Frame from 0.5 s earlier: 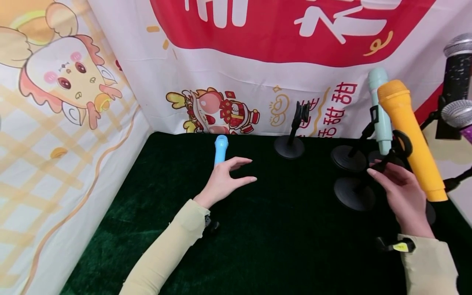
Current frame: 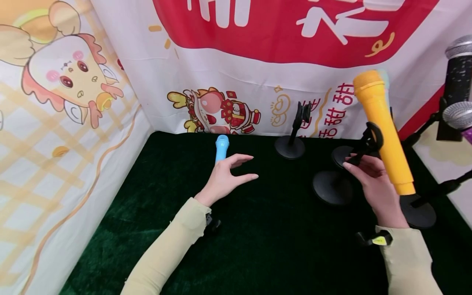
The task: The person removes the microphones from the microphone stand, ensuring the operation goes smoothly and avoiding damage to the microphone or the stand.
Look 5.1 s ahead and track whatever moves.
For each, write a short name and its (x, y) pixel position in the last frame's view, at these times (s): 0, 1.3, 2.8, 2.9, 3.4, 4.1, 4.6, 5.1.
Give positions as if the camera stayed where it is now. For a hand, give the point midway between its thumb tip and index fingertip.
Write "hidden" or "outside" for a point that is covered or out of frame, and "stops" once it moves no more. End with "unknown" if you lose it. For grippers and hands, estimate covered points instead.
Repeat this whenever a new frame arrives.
yellow microphone: (384, 133) (291, 124) (280, 129) (280, 129) (279, 129) (279, 127) (279, 124) (279, 119)
black microphone stand: (345, 171) (278, 164) (271, 164) stops
left hand: (250, 165) (264, 129) (276, 115) (276, 115) (275, 114) (275, 111) (276, 108) (275, 102)
right hand: (343, 161) (275, 155) (264, 154) stops

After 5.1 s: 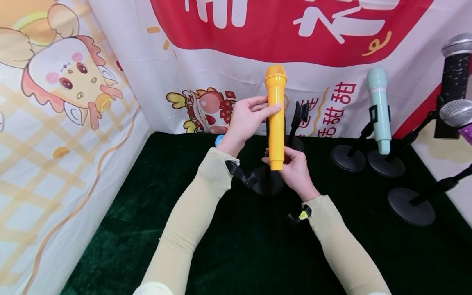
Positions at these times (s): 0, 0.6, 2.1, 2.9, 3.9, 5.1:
yellow microphone: (277, 118) (276, 113) (277, 114) (277, 111) (276, 98) (252, 60)
left hand: (272, 102) (272, 97) (272, 110) (273, 105) (272, 92) (246, 54)

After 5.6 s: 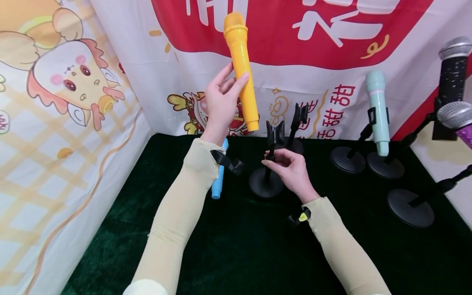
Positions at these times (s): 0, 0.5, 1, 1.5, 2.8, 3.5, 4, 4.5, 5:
yellow microphone: (243, 72) (234, 92) (225, 120) (215, 138) (204, 162) stops
left hand: (237, 68) (229, 89) (221, 116) (211, 133) (200, 155) (201, 158) (198, 154) (203, 135) (230, 134)

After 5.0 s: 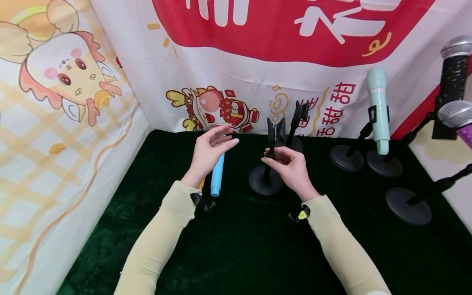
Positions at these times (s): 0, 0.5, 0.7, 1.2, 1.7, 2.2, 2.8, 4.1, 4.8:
left hand: (230, 131) (257, 136) (262, 136) (272, 138) (273, 139) (273, 139) (272, 144) stops

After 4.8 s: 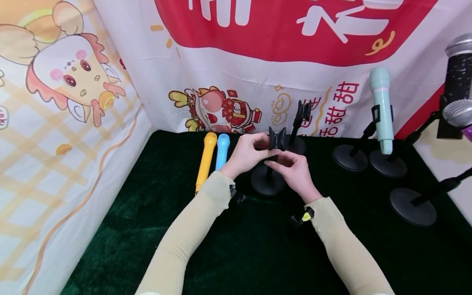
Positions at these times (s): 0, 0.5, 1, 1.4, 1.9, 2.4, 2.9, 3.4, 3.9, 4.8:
black microphone stand: (272, 164) (271, 164) (275, 163) (284, 162) (306, 160) (322, 156) stops
left hand: (273, 148) (273, 147) (271, 147) (263, 150) (255, 154) (253, 161) stops
right hand: (265, 157) (265, 161) (267, 160) (276, 157) (299, 155) (315, 152) (332, 156) (358, 146) (358, 137) (359, 140)

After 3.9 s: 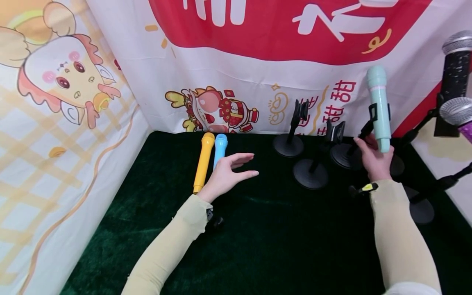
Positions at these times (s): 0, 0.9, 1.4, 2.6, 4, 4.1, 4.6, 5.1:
mint green microphone: (381, 110) (383, 111) (392, 119) hidden (279, 139) (276, 140) stops
black microphone stand: (358, 142) (358, 143) (364, 151) hidden (270, 172) stops
left hand: (251, 162) (250, 163) (252, 163) (252, 161) (255, 145) (255, 143) (262, 133) (272, 126)
right hand: (356, 136) (356, 139) (363, 148) unknown

